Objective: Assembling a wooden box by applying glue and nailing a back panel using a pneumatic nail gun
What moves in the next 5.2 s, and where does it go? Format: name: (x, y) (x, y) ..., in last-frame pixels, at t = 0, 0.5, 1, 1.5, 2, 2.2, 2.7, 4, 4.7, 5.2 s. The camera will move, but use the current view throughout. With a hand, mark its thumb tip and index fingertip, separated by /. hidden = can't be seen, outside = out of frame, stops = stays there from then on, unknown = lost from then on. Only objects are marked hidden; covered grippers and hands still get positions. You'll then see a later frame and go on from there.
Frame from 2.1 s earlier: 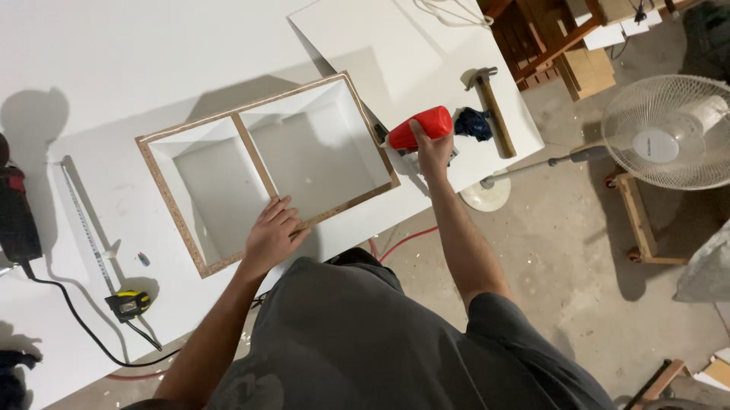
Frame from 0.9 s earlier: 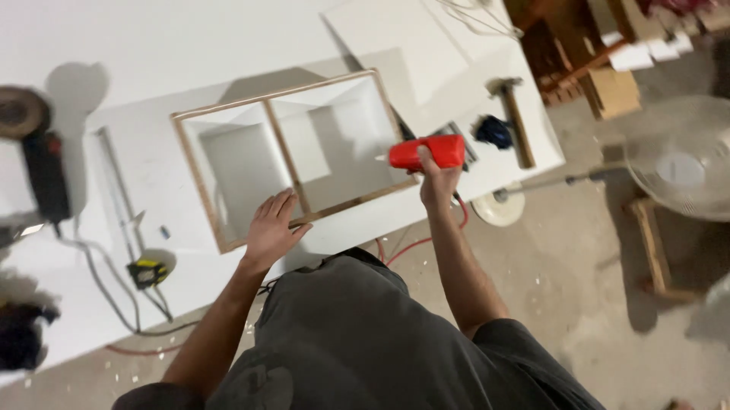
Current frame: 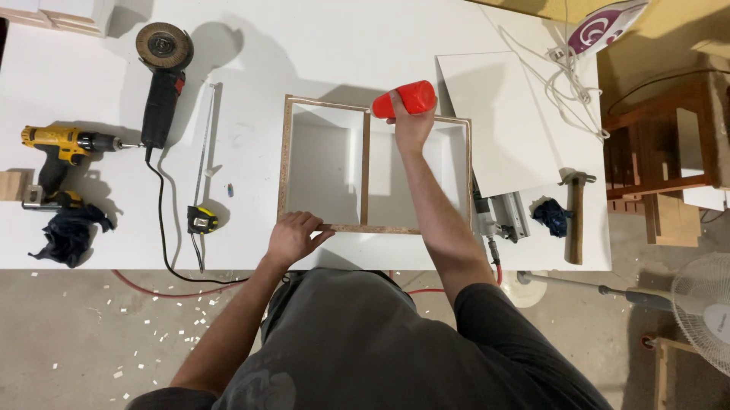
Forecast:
red glue bottle: (404, 100) (405, 118) (405, 152) (405, 191) (405, 222) (406, 226) (335, 118) (316, 122) (312, 174) (312, 204)
left hand: (333, 231)/(321, 225) (333, 232)/(321, 224) (332, 232)/(321, 223) (333, 233)/(320, 224) (332, 233)/(321, 224) (332, 233)/(322, 223) (294, 230)/(277, 211) stops
right hand: (392, 92)/(416, 91) (395, 112)/(418, 108) (392, 144)/(415, 140) (391, 185)/(416, 178) (393, 219)/(415, 214) (391, 223)/(416, 216) (321, 111)/(349, 107) (301, 118)/(326, 109) (297, 172)/(317, 161) (298, 204)/(322, 191)

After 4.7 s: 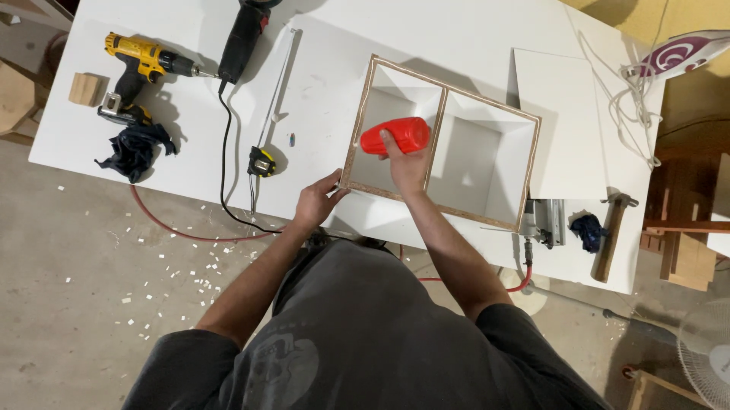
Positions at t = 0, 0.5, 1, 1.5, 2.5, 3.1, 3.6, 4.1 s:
red glue bottle: (395, 137) (385, 167) (396, 179) (435, 193) (521, 219) (559, 229) (589, 228) (374, 196)
left hand: (347, 191)/(341, 171) (347, 190)/(339, 172) (349, 191)/(340, 173) (353, 191)/(345, 172) (350, 189)/(342, 174) (346, 188)/(338, 179) (349, 200)/(334, 195) (421, 223)/(416, 188)
right hand: (381, 132)/(402, 125) (373, 165)/(397, 157) (384, 175)/(407, 167) (432, 190)/(454, 182) (525, 216)/(547, 213) (564, 227)/(588, 224) (605, 221)/(614, 226) (430, 164)/(381, 186)

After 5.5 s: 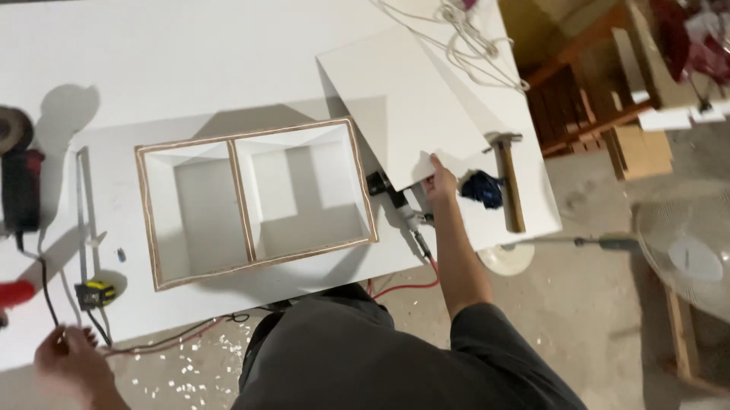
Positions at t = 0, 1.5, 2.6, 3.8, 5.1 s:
thin white and brown back panel: (403, 106) (206, 403) outside (250, 186) (252, 186)
left hand: (71, 325)/(74, 320) outside outside (140, 207)/(123, 200) (148, 207)/(133, 201)
right hand: (433, 154)/(434, 161) (356, 405)/(356, 405) outside/(388, 394) (362, 180)/(369, 170) (355, 182)/(363, 171)

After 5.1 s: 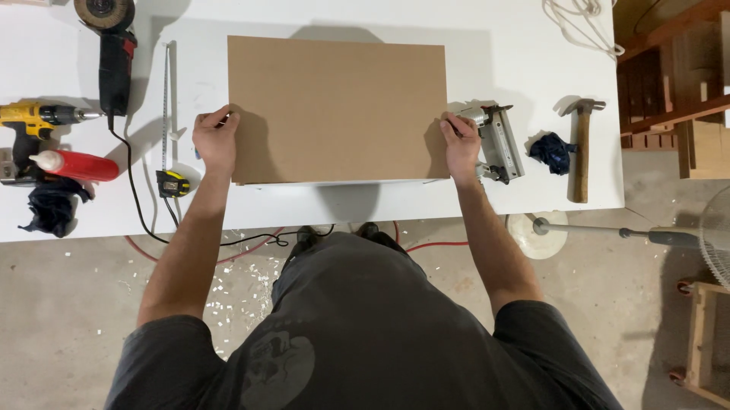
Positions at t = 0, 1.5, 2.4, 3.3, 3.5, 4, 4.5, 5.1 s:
left hand: (238, 115)/(225, 107) (257, 142)/(238, 133) (263, 182)/(246, 166) (258, 182)/(243, 168) (258, 183)/(244, 170) (259, 183)/(244, 170) (260, 175)/(243, 163) (437, 61)/(451, 58)
right hand: (440, 122)/(450, 113) (444, 153)/(453, 140) (437, 178)/(444, 164) (436, 177)/(446, 165) (436, 177)/(445, 165) (437, 177)/(445, 165) (435, 176)/(444, 163) (443, 181)/(449, 168)

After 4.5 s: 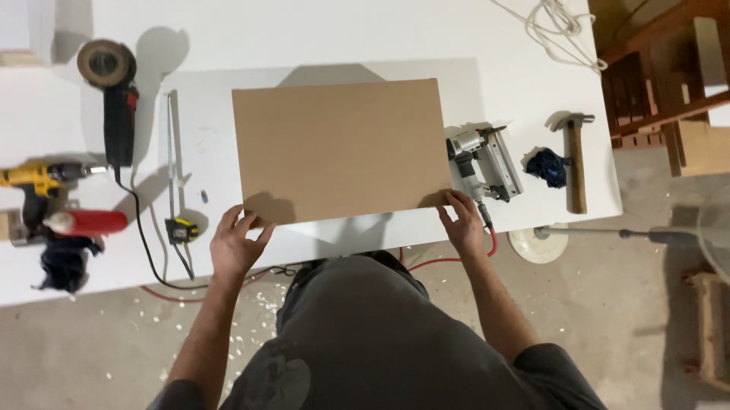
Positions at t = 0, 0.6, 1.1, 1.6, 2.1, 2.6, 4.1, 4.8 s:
left hand: (271, 222)/(255, 212) (432, 98)/(444, 93) (435, 106)/(439, 99) (436, 105)/(441, 99) (433, 104)/(438, 96) stops
right hand: (440, 206)/(448, 194) (448, 211)/(453, 199) (448, 210)/(455, 200) (451, 209)/(458, 198) (457, 210)/(458, 199) (455, 209)/(459, 201) (460, 202)/(459, 197) (458, 202)/(457, 200)

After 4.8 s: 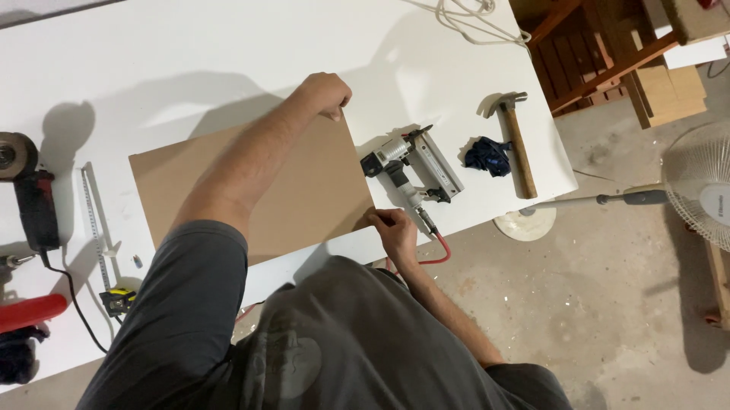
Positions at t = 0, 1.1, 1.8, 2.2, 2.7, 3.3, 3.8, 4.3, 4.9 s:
thin white and brown back panel: (253, 184) (254, 185) (254, 183) (257, 186) (243, 196) stops
silver pneumatic nail gun: (411, 166) (411, 166) (411, 166) (411, 166) (411, 166) (405, 162) (408, 157) (413, 200) (383, 203)
left hand: (332, 119)/(339, 108) (333, 120)/(339, 109) (336, 117)/(341, 107) (332, 116)/(342, 96) (59, 284)/(43, 282) (233, 237)/(227, 230) (363, 201)/(364, 195) (367, 206)/(373, 196) (370, 206)/(371, 199)
right hand: (372, 217)/(373, 214) (366, 227)/(369, 217) (368, 226)/(368, 217) (367, 227)/(371, 216) (309, 228)/(312, 229) (399, 189)/(411, 180) (410, 186)/(420, 175) (422, 220)/(448, 208) (393, 223)/(422, 208)

